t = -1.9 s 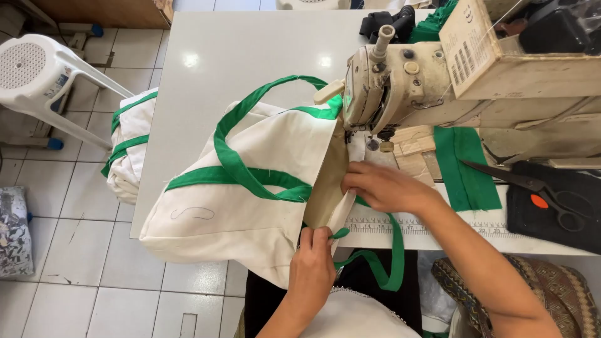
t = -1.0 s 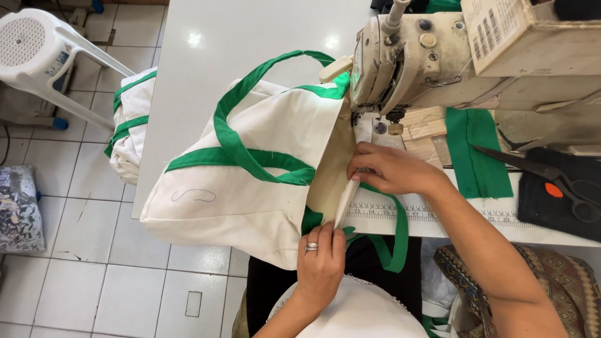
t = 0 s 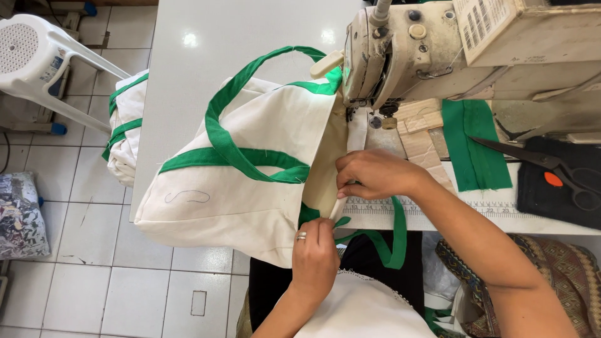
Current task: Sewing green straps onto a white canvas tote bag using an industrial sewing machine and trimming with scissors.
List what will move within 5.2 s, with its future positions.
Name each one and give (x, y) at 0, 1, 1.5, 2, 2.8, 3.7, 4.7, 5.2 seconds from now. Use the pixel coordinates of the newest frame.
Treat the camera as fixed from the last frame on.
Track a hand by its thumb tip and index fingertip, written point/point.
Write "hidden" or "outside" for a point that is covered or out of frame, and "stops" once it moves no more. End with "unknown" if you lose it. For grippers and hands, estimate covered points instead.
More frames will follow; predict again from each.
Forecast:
short green fabric strap: (342, 223) (338, 235) (285, 260) (318, 285) (390, 239) (361, 236) (351, 237) (354, 233)
left hand: (324, 228)/(331, 224) (314, 238)/(324, 232) (263, 274)/(272, 267) (325, 233)/(326, 237) (325, 221)/(319, 211) (321, 223)/(316, 220) (323, 218)/(318, 224) (321, 215)/(317, 225)
right hand: (339, 196)/(347, 196) (326, 211)/(331, 209) (326, 202)/(331, 204) (343, 259)/(334, 226) (373, 199)/(365, 198) (343, 201)/(339, 204) (332, 202)/(338, 198) (331, 203)/(340, 197)

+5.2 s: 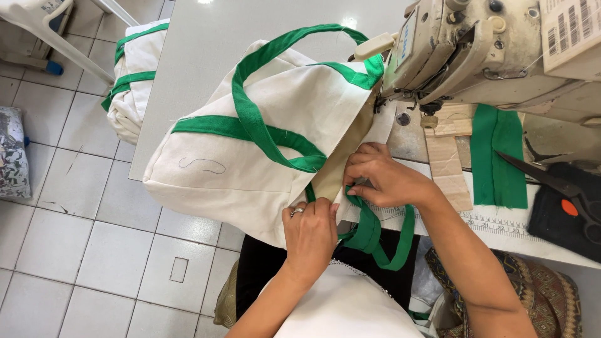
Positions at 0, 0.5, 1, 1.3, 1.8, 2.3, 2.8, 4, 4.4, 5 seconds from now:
white canvas tote bag with green handles: (263, 146) (261, 142) (264, 141) (267, 141) (285, 165) (289, 155) (292, 152) (294, 160) (290, 161) (290, 154)
short green fabric strap: (365, 228) (357, 237) (354, 243) (351, 249) (386, 260) (388, 257) (388, 258) (378, 247) (379, 252) (381, 256)
left hand: (334, 204)/(326, 214) (328, 203)/(320, 215) (326, 209)/(328, 210) (330, 216)/(332, 221) (344, 187)/(334, 184) (381, 146)/(374, 139) (374, 143)/(376, 136) (367, 202)/(380, 190) (370, 188)/(381, 161) (397, 171)/(395, 128)
right hand: (346, 194)/(356, 190) (347, 209)/(348, 205) (347, 232)/(347, 230) (351, 229)/(333, 202) (386, 249)/(388, 252) (386, 246)/(386, 247) (387, 247)/(386, 249) (386, 249)/(386, 247) (387, 248)/(391, 251) (388, 248)/(392, 251)

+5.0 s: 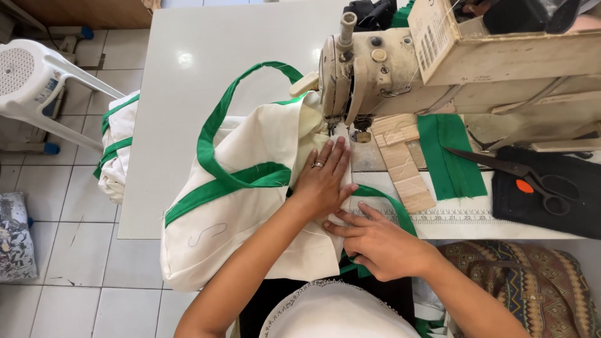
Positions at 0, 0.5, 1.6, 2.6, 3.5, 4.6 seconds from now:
white canvas tote bag with green handles: (254, 190) (254, 195) (248, 202) (249, 190) (248, 196) (252, 198)
short green fabric strap: (353, 268) (353, 268) (340, 242) (337, 236) (335, 235) (306, 226)
left hand: (357, 185)/(348, 148) (325, 208)/(313, 209) (338, 212)/(339, 210) (270, 183)/(275, 156) (326, 203)/(325, 200) (254, 182)/(257, 184)
right hand: (358, 260)/(362, 261) (356, 260)/(361, 262) (346, 208)/(346, 204) (331, 201)/(328, 196) (332, 203)/(334, 184) (318, 188)/(313, 176)

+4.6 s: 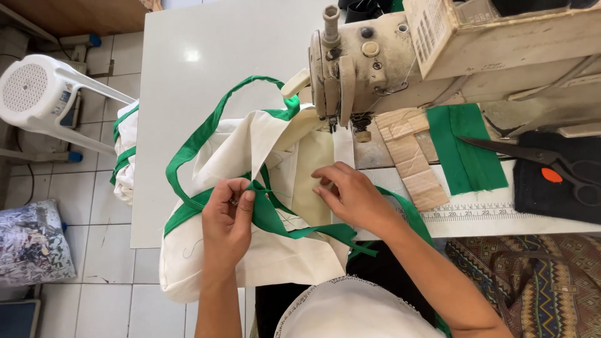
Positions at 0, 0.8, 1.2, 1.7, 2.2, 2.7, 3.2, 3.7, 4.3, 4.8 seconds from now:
short green fabric strap: (305, 232) (304, 209) (312, 224) (308, 221) (313, 229) (316, 228) (317, 225) (311, 219) (317, 221) (323, 233)
left hand: (248, 190)/(252, 191) (275, 149)/(275, 150) (274, 167)/(277, 167) (275, 163)/(276, 167) (288, 174)/(287, 171) (287, 170)/(286, 169) (288, 170)/(286, 169) (272, 160)/(275, 159) (283, 161)/(283, 158) (292, 175)/(293, 173)
right hand: (319, 188)/(314, 175) (318, 193)/(312, 187) (326, 188)/(318, 181) (326, 193)/(317, 183) (330, 218)/(316, 220) (335, 199)/(326, 192) (339, 198)/(328, 191) (341, 202)/(329, 195) stops

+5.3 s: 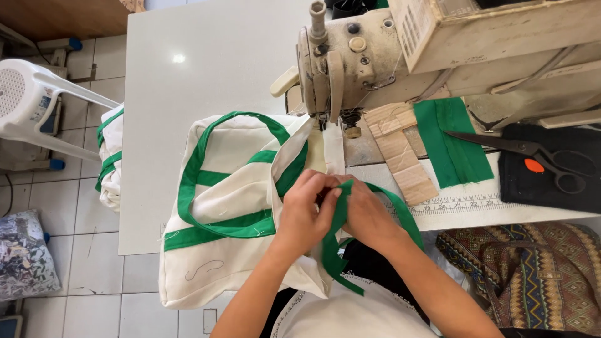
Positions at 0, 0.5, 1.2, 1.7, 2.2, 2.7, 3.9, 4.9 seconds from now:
short green fabric strap: (332, 242) (316, 232) (325, 226) stops
left hand: (336, 188)/(338, 187) (302, 180)/(301, 179) (317, 174)/(315, 178) (314, 175)/(316, 181) (316, 173)/(318, 178) (322, 177)/(324, 174) (316, 182)/(319, 176) (319, 183)/(320, 177)
right hand: (327, 200)/(322, 190) (341, 177)/(329, 181) (341, 177)/(330, 180) (341, 176)/(329, 180) (341, 176)/(326, 180) (345, 178)/(330, 181) (328, 181)/(320, 178) (328, 192)/(322, 177)

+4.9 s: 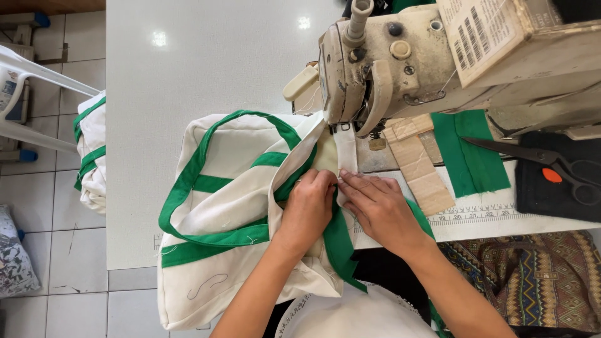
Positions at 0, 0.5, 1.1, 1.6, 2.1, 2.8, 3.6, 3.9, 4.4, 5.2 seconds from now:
white canvas tote bag with green handles: (244, 214) (245, 217) (246, 215) (244, 212) (245, 199) (248, 201) (252, 198) (252, 201) (253, 211) (263, 204)
short green fabric strap: (338, 239) (339, 236) (339, 239) (340, 233) (340, 234) (341, 231) (342, 227) (344, 230) (342, 233) (346, 222)
left hand: (331, 190)/(332, 184) (290, 222)/(297, 226) (343, 194)/(340, 170) (333, 179)/(334, 161) (323, 167)/(331, 149) (332, 168)/(334, 146) (327, 165)/(333, 144) (324, 168)/(327, 151) (309, 233)/(285, 233) (279, 161)/(266, 149)
right hand: (344, 202)/(337, 185) (346, 201)/(339, 184) (345, 204)/(338, 187) (345, 190)/(335, 173) (342, 177)/(331, 159) (340, 133)/(353, 140) (351, 136)/(351, 126) (341, 190)/(336, 173) (345, 197)/(331, 173) (353, 191)/(338, 174)

